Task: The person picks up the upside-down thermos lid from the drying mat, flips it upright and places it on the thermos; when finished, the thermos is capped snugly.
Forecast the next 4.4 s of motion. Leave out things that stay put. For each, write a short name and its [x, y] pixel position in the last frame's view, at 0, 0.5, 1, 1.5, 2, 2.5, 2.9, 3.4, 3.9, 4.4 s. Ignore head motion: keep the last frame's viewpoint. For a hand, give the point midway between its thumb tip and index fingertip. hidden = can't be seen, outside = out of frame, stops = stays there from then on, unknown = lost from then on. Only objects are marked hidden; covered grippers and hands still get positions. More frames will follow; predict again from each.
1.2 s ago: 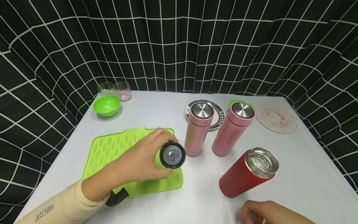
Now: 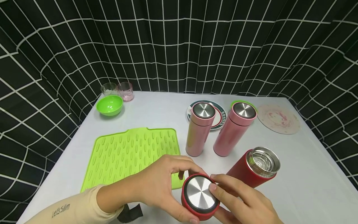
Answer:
red thermos lid with steel top: [200, 195] [189, 162] [189, 151] [222, 156] [226, 162] stops
red thermos body: [249, 170] [249, 170] [243, 175] [210, 186] [207, 175] [207, 173] [207, 173] [207, 172] [207, 173] [204, 189]
left hand: [206, 201] [196, 167] [197, 154] [227, 162] [232, 167] stops

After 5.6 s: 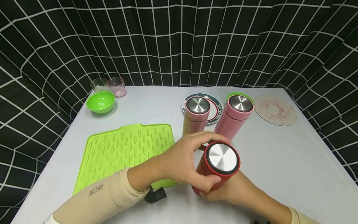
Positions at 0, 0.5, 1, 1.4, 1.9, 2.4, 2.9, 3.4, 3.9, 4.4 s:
red thermos body: [202, 171] [204, 170] [203, 171] [203, 170] [202, 185] [199, 185] [203, 165] [203, 168] [199, 186] [199, 186]

